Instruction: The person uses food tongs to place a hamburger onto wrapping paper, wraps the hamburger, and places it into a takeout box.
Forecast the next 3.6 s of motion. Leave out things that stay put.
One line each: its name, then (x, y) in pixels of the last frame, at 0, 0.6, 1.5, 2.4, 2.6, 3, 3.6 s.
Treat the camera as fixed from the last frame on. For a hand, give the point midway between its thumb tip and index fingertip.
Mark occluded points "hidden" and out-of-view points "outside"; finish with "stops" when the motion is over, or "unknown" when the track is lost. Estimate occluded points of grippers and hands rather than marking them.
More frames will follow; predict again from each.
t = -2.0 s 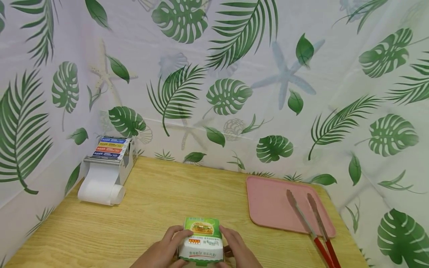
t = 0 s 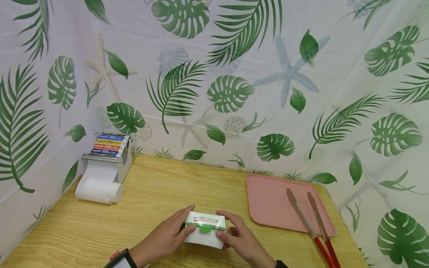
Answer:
right hand: (223, 213) (223, 212) (215, 207) (218, 208) (220, 210) (221, 212) unknown

